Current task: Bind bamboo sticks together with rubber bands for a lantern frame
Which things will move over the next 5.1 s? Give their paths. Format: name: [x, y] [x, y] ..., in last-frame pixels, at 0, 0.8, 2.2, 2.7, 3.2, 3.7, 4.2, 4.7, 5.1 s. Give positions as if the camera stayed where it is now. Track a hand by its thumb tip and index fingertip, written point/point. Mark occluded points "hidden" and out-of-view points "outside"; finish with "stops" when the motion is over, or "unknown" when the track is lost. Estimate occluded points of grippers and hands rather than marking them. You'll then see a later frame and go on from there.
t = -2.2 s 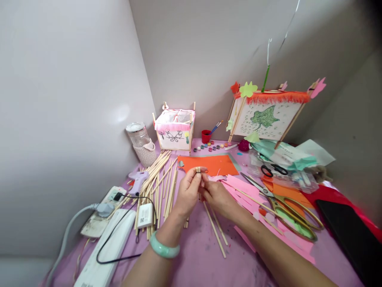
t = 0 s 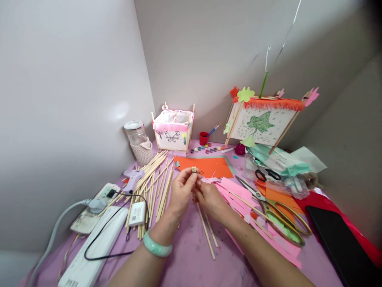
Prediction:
pair of bamboo sticks bound with black rubber bands: hidden hidden [176, 211] [174, 209] [185, 174] [193, 181] stops
left hand: [197, 174]/[197, 172] [195, 173]/[199, 169] [181, 185]/[180, 183] [179, 188]/[180, 185] [185, 169]/[184, 171] [193, 176]/[195, 176] [199, 176]/[202, 173] stops
right hand: [193, 187]/[192, 193] [193, 187]/[193, 195] [196, 190]/[199, 195] [194, 190]/[195, 194] [197, 185]/[196, 187] [195, 186]/[192, 189] [194, 187]/[193, 192] [202, 172]/[199, 169] [200, 173]/[198, 172]

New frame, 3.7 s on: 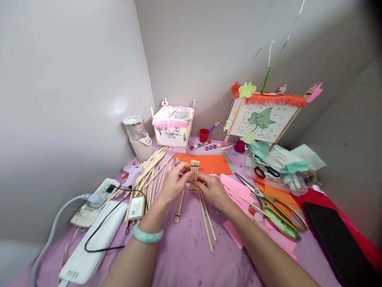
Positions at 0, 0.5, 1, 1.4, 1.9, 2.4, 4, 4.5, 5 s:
left hand: [193, 172]/[194, 172] [198, 172]/[201, 169] [198, 172]/[201, 168] [198, 172]/[201, 170] [199, 171]/[201, 169] [199, 171]/[200, 170] [197, 166]/[195, 167] [197, 167]/[195, 166] unknown
right hand: [194, 182]/[191, 185] [193, 183]/[192, 187] [201, 168]/[198, 165] [199, 168]/[197, 168] [198, 167]/[198, 171] [202, 164]/[199, 165] [201, 166]/[199, 166] stops

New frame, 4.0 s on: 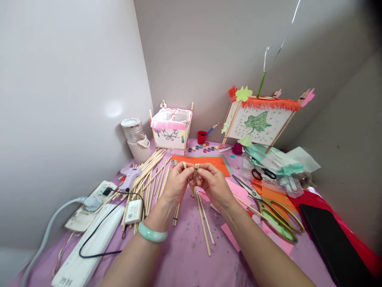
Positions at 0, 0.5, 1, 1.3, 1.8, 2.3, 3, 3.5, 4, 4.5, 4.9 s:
right hand: [199, 169]/[197, 169] [198, 169]/[196, 168] [198, 169]/[197, 169] [198, 170]/[198, 170] [197, 171]/[197, 170] [198, 171]/[198, 171] [198, 170]/[197, 170] [197, 170]/[196, 169] [192, 176]/[193, 180] [191, 180]/[189, 180] [192, 180]/[189, 180]

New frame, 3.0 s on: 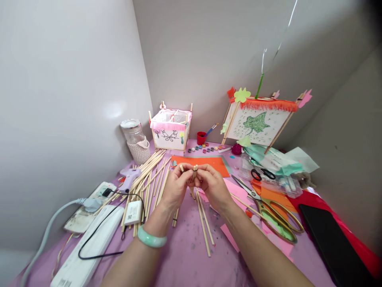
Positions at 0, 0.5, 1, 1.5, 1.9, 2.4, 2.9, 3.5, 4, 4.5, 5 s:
pair of bamboo sticks bound with black rubber bands: [195, 177] [194, 177] [193, 178] [192, 179] [193, 178] [195, 179] [194, 179] [194, 179] [194, 180] [193, 178] [198, 195]
pair of bamboo sticks bound with black rubber bands: [187, 179] [187, 180] [183, 180] [188, 179] [188, 179] [190, 179] [190, 179] [190, 179] [190, 180] [189, 178] [194, 192]
left hand: [194, 171]/[193, 169] [195, 171]/[193, 169] [189, 169]/[194, 163] [188, 171]/[194, 165] [189, 171]/[195, 171] [192, 172]/[198, 172] [196, 174]/[198, 171] [198, 173]/[200, 169] [197, 175]/[200, 172] [197, 171]/[196, 168] [197, 176]/[199, 174]
right hand: [197, 171]/[196, 171] [196, 170]/[196, 170] [191, 177]/[192, 180] [191, 181]/[188, 180] [191, 181]/[188, 180] [192, 182]/[190, 183] [192, 182]/[190, 186] [200, 170]/[197, 167] [197, 169]/[199, 172] [196, 168]/[196, 167] [194, 174]/[187, 169]

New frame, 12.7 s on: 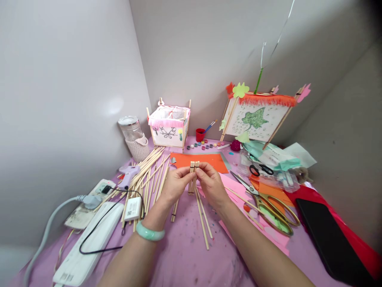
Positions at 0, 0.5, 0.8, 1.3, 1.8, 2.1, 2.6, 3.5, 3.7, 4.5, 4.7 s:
pair of bamboo sticks bound with black rubber bands: [195, 177] [195, 177] [195, 177] [198, 168] [191, 171] [190, 187] [196, 181] [187, 187] stops
pair of bamboo sticks bound with black rubber bands: [191, 177] [191, 177] [191, 177] [192, 165] [186, 170] [186, 187] [178, 204] stops
left hand: [197, 173]/[199, 167] [198, 174]/[200, 171] [198, 175]/[199, 176] [187, 171]/[185, 159] [189, 174]/[190, 170] [189, 170]/[190, 167] [184, 169]/[183, 164] [187, 167]/[190, 167] [187, 167]/[191, 168] [189, 169]/[189, 168] [190, 169]/[191, 166]
right hand: [197, 170]/[197, 167] [194, 171]/[191, 167] [193, 172]/[190, 171] [197, 170]/[191, 165] [192, 174]/[185, 169] [187, 174]/[183, 175] [189, 174]/[187, 175] [183, 176]/[182, 182] stops

